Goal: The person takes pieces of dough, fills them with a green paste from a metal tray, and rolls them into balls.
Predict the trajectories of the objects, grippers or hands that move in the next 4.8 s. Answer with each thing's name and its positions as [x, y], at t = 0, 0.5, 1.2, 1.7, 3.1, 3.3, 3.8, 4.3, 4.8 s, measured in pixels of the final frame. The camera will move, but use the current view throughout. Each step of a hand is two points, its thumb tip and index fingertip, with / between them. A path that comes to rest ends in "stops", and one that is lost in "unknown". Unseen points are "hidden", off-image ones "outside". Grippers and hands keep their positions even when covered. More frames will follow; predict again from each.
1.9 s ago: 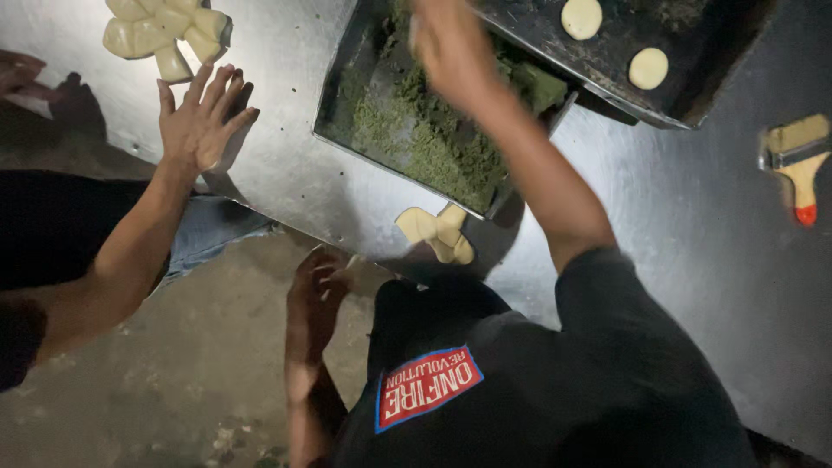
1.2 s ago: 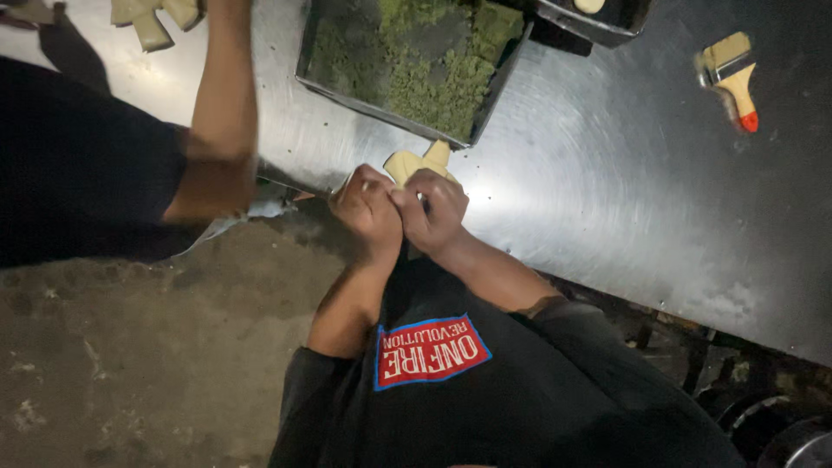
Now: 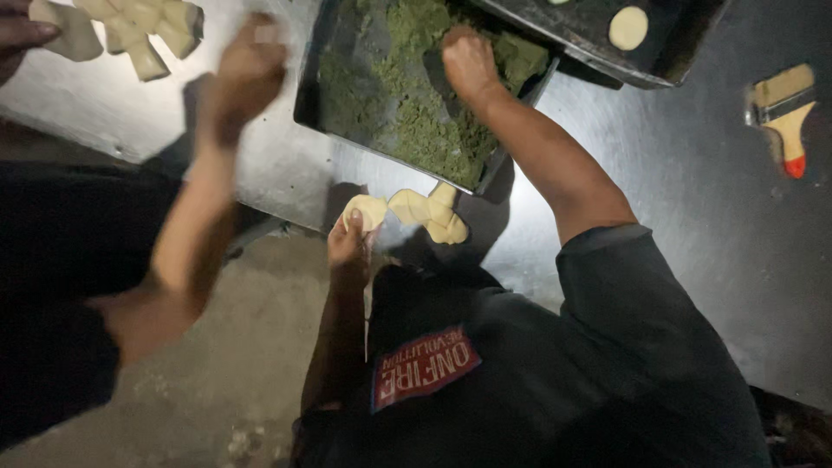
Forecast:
dough piece: [365, 212] [409, 189] [430, 201] [440, 217] [448, 313] [452, 330] [459, 308] [513, 261] [518, 244]
left hand: [354, 212]/[366, 202] [380, 187]/[401, 179] [413, 209]/[428, 195] [420, 224]/[444, 212] [429, 299]/[437, 287] [425, 307]/[434, 304] [429, 242]/[471, 254] [451, 243]/[446, 240] [385, 225]/[380, 219]
right hand: [456, 55]/[455, 46] [449, 178]/[445, 165] [459, 186]/[456, 175] [440, 242]/[442, 233] [454, 330]/[454, 302] [451, 326]/[457, 307] [462, 321]/[474, 310] [518, 262]/[512, 258] [487, 219]/[507, 193]

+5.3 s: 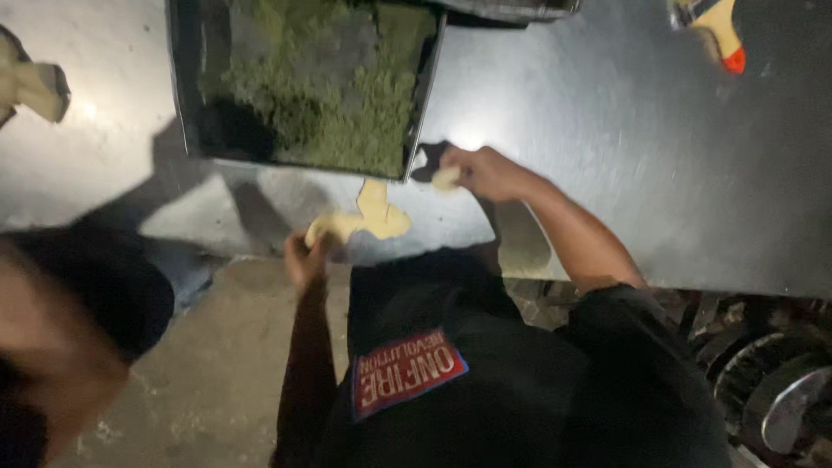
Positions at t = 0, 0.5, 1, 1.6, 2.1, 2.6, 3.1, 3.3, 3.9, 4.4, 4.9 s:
dough piece: [447, 177] outside hidden hidden hidden hidden hidden hidden hidden hidden hidden
dough piece: [331, 229] [311, 267] [384, 230] [357, 224] [309, 170] [287, 183] [291, 138] [302, 115] [321, 111] [342, 129] [310, 109]
dough piece: hidden hidden [340, 215] [278, 213] stops
left hand: [322, 234]/[311, 233] [309, 133]/[311, 118] [329, 221]/[326, 210] [329, 186]/[346, 198] [300, 162]/[309, 150] [278, 183]/[283, 168] [258, 133]/[282, 115] [274, 104]/[304, 85] [305, 111]/[307, 87] [334, 136]/[341, 112] [341, 170]/[300, 122]
right hand: [458, 179]/[451, 157] [429, 68]/[427, 48] [400, 242]/[390, 227] [347, 212]/[360, 211] [343, 93]/[321, 72] outside [329, 65]/[323, 62] [319, 107]/[314, 95] [354, 102]/[345, 92] [348, 151]/[342, 141] [337, 145]/[330, 123]

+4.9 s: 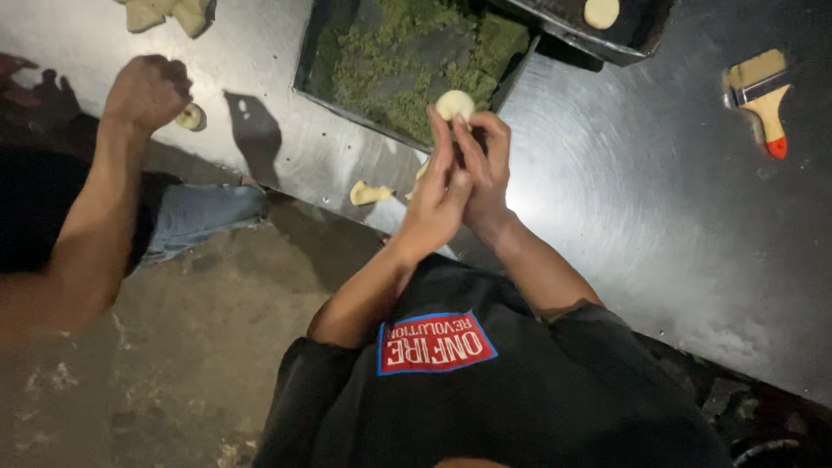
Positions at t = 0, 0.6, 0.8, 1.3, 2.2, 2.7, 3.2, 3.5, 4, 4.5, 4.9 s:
dough piece: [455, 107] [461, 202] [453, 206] [464, 246] [496, 200] [509, 181] outside hidden hidden hidden hidden
dough piece: [369, 194] [369, 194] [369, 194] [369, 194] [413, 191] [390, 204] [409, 159] [465, 163] [447, 240] [398, 182] [361, 192]
left hand: [459, 166]/[437, 116] [445, 187]/[452, 183] [431, 175]/[441, 178] [456, 196]/[474, 216] [401, 201]/[401, 184] [359, 194]/[379, 184] [377, 171]/[389, 155] [419, 169]/[427, 144] [407, 183]/[421, 212] [385, 178]/[394, 169] [348, 198]/[356, 189]
right hand: [456, 145]/[464, 124] [471, 206]/[472, 187] [459, 211]/[465, 194] [473, 253]/[474, 239] [498, 173]/[514, 148] [516, 184]/[511, 168] [509, 46]/[527, 4] [446, 182]/[448, 160] [435, 222]/[451, 223] [455, 161]/[444, 136] [427, 24]/[414, 2]

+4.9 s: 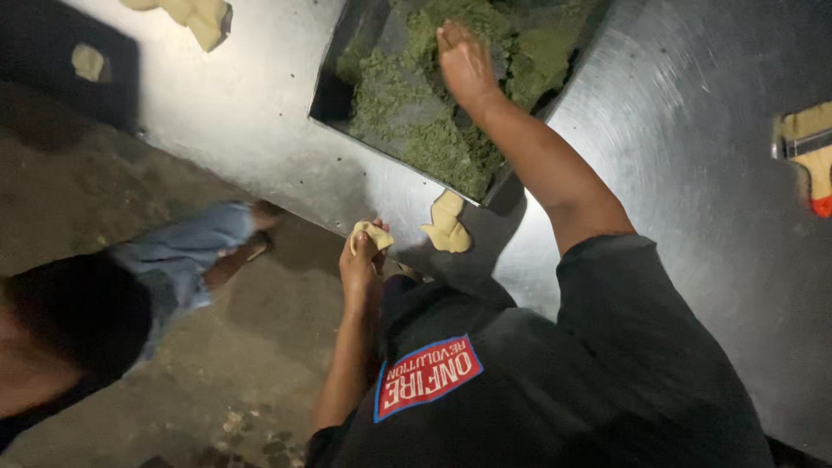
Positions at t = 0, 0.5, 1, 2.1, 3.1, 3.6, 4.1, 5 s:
dough piece: [372, 237] [395, 192] [419, 174] [459, 215] [458, 290] [467, 283] [552, 250] [541, 246]
dough piece: [449, 207] [449, 207] [449, 207] [449, 207] [449, 207] [449, 207] [449, 207] [422, 211]
left hand: [360, 233]/[369, 222] [370, 187]/[396, 173] [407, 177]/[422, 160] [455, 226]/[452, 185] [426, 262]/[446, 264] [455, 223]/[483, 258] [470, 239]/[468, 238] [420, 212]/[411, 203]
right hand: [454, 49]/[441, 26] [462, 119]/[458, 112] [440, 212]/[427, 184] [467, 229]/[482, 216] [461, 301]/[469, 291] [471, 305]/[476, 288] [554, 253]/[553, 250] [554, 258]/[558, 243]

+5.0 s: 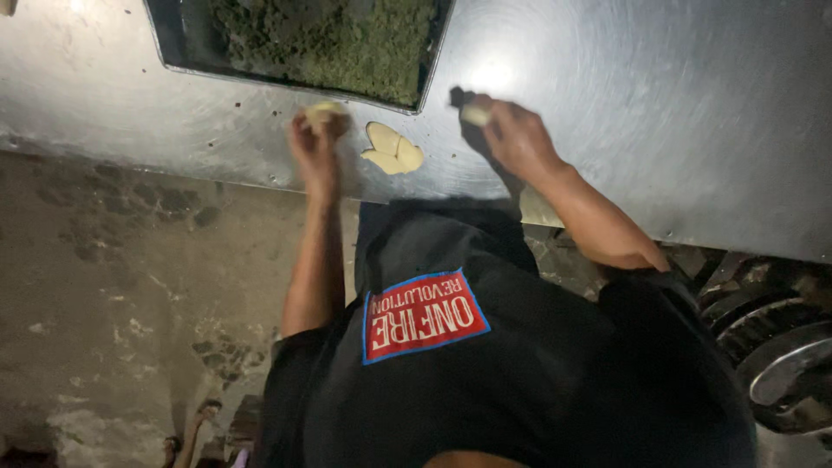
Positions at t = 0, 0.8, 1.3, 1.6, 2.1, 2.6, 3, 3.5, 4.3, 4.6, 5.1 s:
dough piece: [474, 114] [464, 19] stops
dough piece: [325, 114] [353, 158] [336, 93] [318, 113] [299, 86] [318, 38] [336, 56] [334, 73] [364, 80] [363, 159] [370, 205]
left hand: [326, 116]/[314, 108] [302, 171]/[314, 161] [308, 91]/[319, 77] [298, 112]/[305, 101] [273, 89]/[281, 70] [299, 50]/[310, 20] [317, 66]/[317, 32] [313, 84]/[322, 43] [328, 108]/[307, 65] [336, 135]/[348, 129] [328, 131]/[373, 150]
right hand: [487, 123]/[488, 104] [313, 172]/[340, 161] [360, 72]/[326, 51] unknown

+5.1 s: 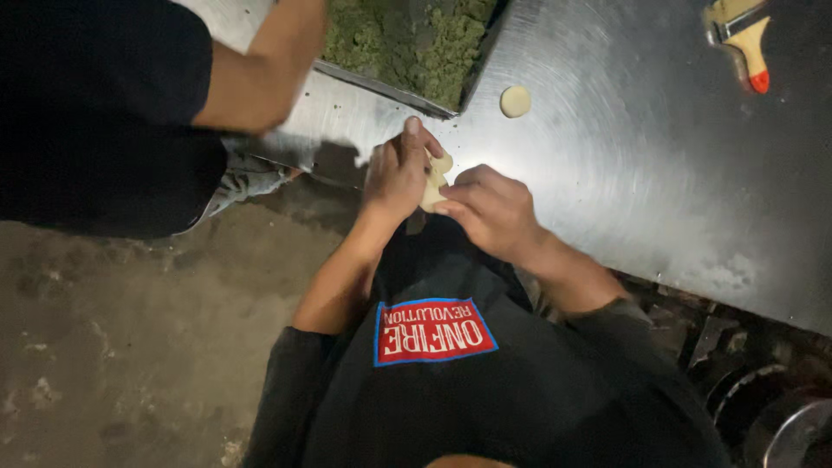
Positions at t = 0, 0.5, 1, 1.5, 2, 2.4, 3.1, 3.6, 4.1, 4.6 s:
dough piece: [434, 190] [473, 190] [485, 33] stops
metal tray of green paste: [397, 45] [397, 45] [397, 45] [397, 45] outside outside [358, 11] [371, 15] outside outside
left hand: [414, 121]/[434, 154] [462, 140]/[487, 171] [384, 166]/[385, 166] [420, 110]/[400, 93] [321, 46]/[275, 27] outside [206, 40]/[200, 36] [214, 31]/[209, 25] outside outside
right hand: [436, 207]/[446, 187] [489, 202]/[480, 183] [504, 116]/[510, 93] [495, 161]/[499, 150] [474, 26]/outside outside unknown

